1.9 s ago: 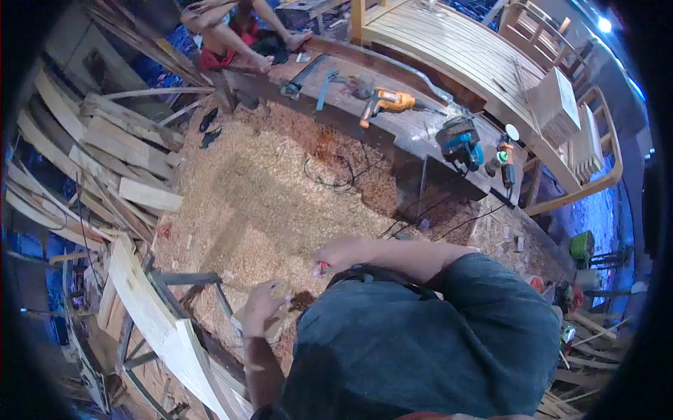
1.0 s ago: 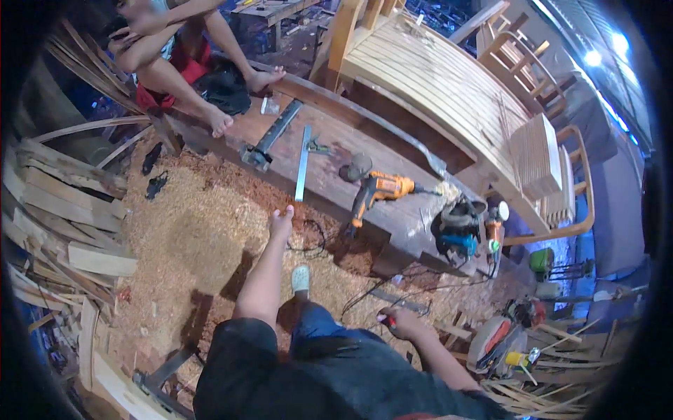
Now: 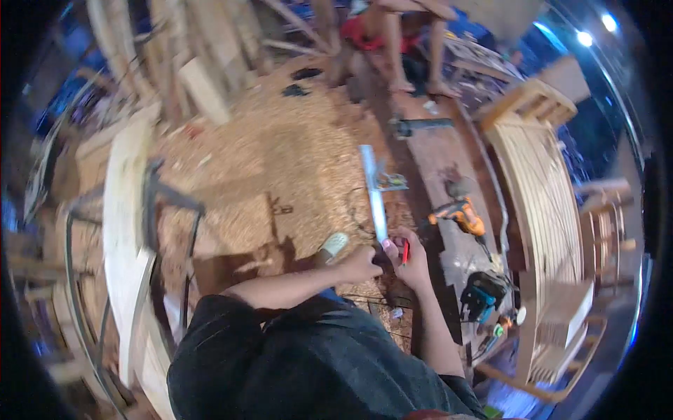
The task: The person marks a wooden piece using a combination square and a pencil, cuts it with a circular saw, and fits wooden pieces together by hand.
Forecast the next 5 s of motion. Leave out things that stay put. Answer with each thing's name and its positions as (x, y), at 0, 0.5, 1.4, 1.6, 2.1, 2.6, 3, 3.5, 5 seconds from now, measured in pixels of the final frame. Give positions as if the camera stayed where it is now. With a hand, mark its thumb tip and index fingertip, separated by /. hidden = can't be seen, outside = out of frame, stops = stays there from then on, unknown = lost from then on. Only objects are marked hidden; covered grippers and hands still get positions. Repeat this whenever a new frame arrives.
metal combination square: (374, 193) (268, 273) (126, 280) (128, 277) (128, 277) (128, 277) (130, 276) (130, 275) (145, 244)
red carpenter pencil: (406, 252) (285, 293) (157, 300) (159, 298) (167, 280) (140, 281) (130, 277) (131, 279) (152, 270)
left hand: (389, 270)/(384, 264) (232, 294)/(220, 283) (121, 291)/(115, 286) (124, 289)/(119, 285) (125, 288)/(124, 286) (125, 289)/(125, 287) (126, 289)/(126, 287) (127, 288)/(126, 287) (135, 324)/(129, 311)
right hand: (389, 243)/(399, 232) (268, 293)/(271, 295) (147, 298)/(151, 299) (149, 296)/(153, 296) (156, 280)/(161, 280) (135, 282)/(133, 277) (125, 277)/(123, 272) (127, 281)/(125, 277) (141, 274)/(146, 273)

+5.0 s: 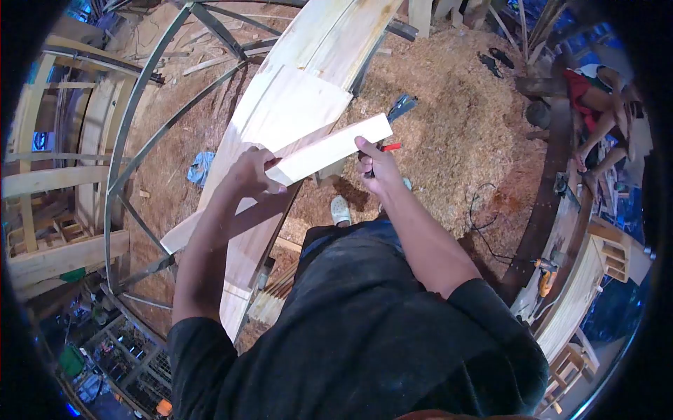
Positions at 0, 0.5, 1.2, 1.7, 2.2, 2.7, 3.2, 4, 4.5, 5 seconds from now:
metal combination square: (396, 112) (407, 138) (407, 94) (389, 98) (383, 91) (331, 156) (360, 152) (362, 142) stops
red carpenter pencil: (387, 148) (401, 170) (385, 141) (394, 147) (403, 154) (431, 145) (384, 186) (379, 175) (379, 173) (402, 141)
narrow curved pale wooden piece: (279, 173) (279, 134) (248, 168) (254, 171) stops
left hand: (281, 190)/(272, 165) (267, 185)/(249, 159) (189, 178)/(201, 176) (203, 181)/(214, 189) (232, 181)/(218, 181) (335, 165)/(331, 133) (347, 183)/(362, 155) (349, 177)/(367, 148) stops
right hand: (360, 139)/(365, 141) (375, 171)/(382, 175) (369, 144)/(387, 139) (364, 141)/(382, 138) (388, 147)/(405, 141) (411, 135)/(412, 136) (368, 182)/(366, 173) (378, 177)/(369, 156) (378, 172)/(370, 156) (386, 134)/(382, 125)

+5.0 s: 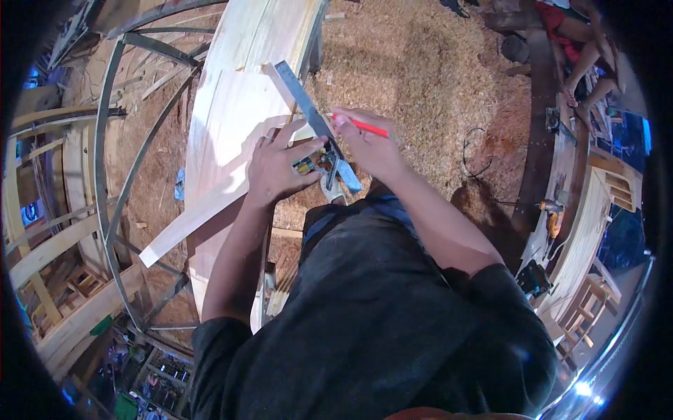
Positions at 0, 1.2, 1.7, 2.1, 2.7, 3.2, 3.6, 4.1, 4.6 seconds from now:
metal combination square: (321, 130) (320, 134) (286, 197) (206, 286) (254, 345) hidden hidden hidden hidden
red carpenter pencil: (362, 125) (376, 180) (421, 213) hidden hidden hidden hidden hidden hidden
left hand: (315, 174)/(323, 141) (313, 176)/(320, 144) (281, 223)/(271, 201) (228, 288)/(211, 291) (247, 322)/(236, 334) (400, 190)/(401, 172) (461, 245)/(466, 240) (432, 209)/(431, 203) (462, 210)/(465, 198)
right hand: (340, 122)/(335, 111) (374, 179)/(374, 172) (414, 203)/(407, 203) (443, 228)/(439, 228) (458, 237)/(456, 234) (437, 269)/(439, 262) (435, 289)/(435, 290) (527, 270)/(525, 270) (533, 270)/(532, 272)

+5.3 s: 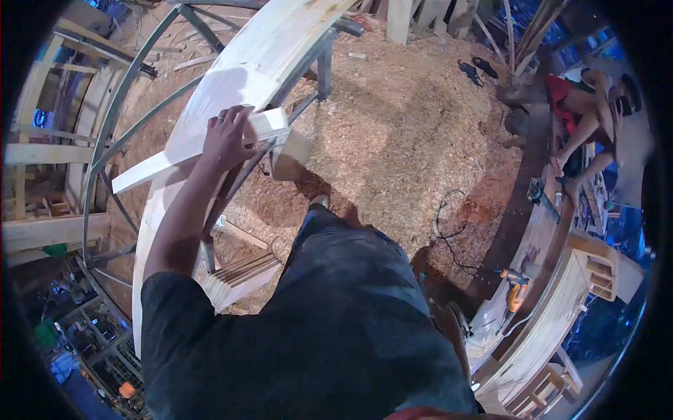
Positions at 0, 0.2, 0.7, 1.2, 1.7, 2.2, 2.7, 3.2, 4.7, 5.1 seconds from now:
narrow curved pale wooden piece: (198, 148) (202, 149) (200, 160) (279, 51) (314, 10) (315, 14) (318, 14) (309, 16) hidden (315, 16)
blue circular saw: (456, 325) (439, 302) (439, 255) (475, 182) (486, 113) (451, 10) outside outside stops
left hand: (255, 148)/(251, 108) (250, 145)/(249, 111) (248, 131)/(247, 112) (349, 22)/(351, 8) outside outside outside outside unknown
right hand: (434, 306)/(436, 306) (417, 290)/(420, 289) (416, 240)/(417, 238) (460, 171)/(464, 181) (488, 105)/(493, 100) (456, 11)/(459, 13) outside outside stops

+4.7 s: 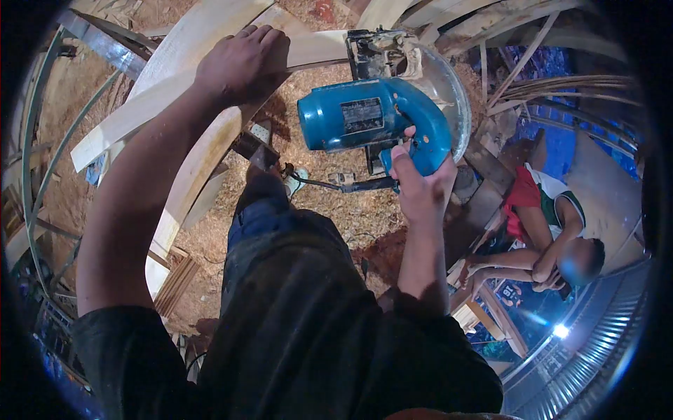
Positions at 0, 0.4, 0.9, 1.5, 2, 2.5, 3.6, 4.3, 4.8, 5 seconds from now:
narrow curved pale wooden piece: hidden (213, 77) (211, 77) (210, 78) (209, 79) (208, 81) (200, 86) stops
blue circular saw: (386, 112) (384, 109) (383, 106) (382, 102) (380, 93) (378, 89) (373, 84) (368, 68) (370, 52) (377, 92)
right hand: (396, 150)/(407, 131) (394, 147)/(405, 129) (390, 151)/(402, 134) (390, 144)/(403, 127) (390, 135)/(402, 116) (388, 131)/(401, 112) (386, 130)/(399, 108) (384, 113)/(397, 91) (385, 84)/(390, 53) (381, 134)/(389, 108)

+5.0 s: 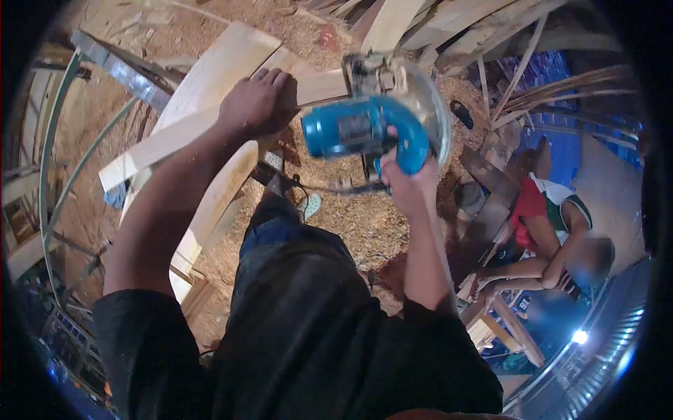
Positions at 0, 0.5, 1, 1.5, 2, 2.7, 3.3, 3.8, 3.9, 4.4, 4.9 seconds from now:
narrow curved pale wooden piece: (226, 118) (277, 96) (280, 98) hidden (228, 90) (236, 120) (240, 122) (218, 133) (218, 129) (245, 107) (232, 119)
blue circular saw: (379, 124) (411, 248) (410, 282) (423, 262) (414, 251) (408, 248) (389, 225) (372, 204) (377, 202) (377, 169) (362, 145)
left hand: (284, 108)/(283, 80) (310, 101)/(301, 67) (336, 95)/(341, 76) unknown
right hand: (384, 160)/(390, 137) (411, 260)/(418, 249) (411, 296)/(416, 284) (428, 272)/(433, 264) (417, 262)/(420, 259) (416, 258)/(418, 254) (395, 251)/(403, 244) (389, 232)/(395, 213) (394, 229)/(399, 209) (386, 200)/(394, 191) (378, 178)/(386, 155)

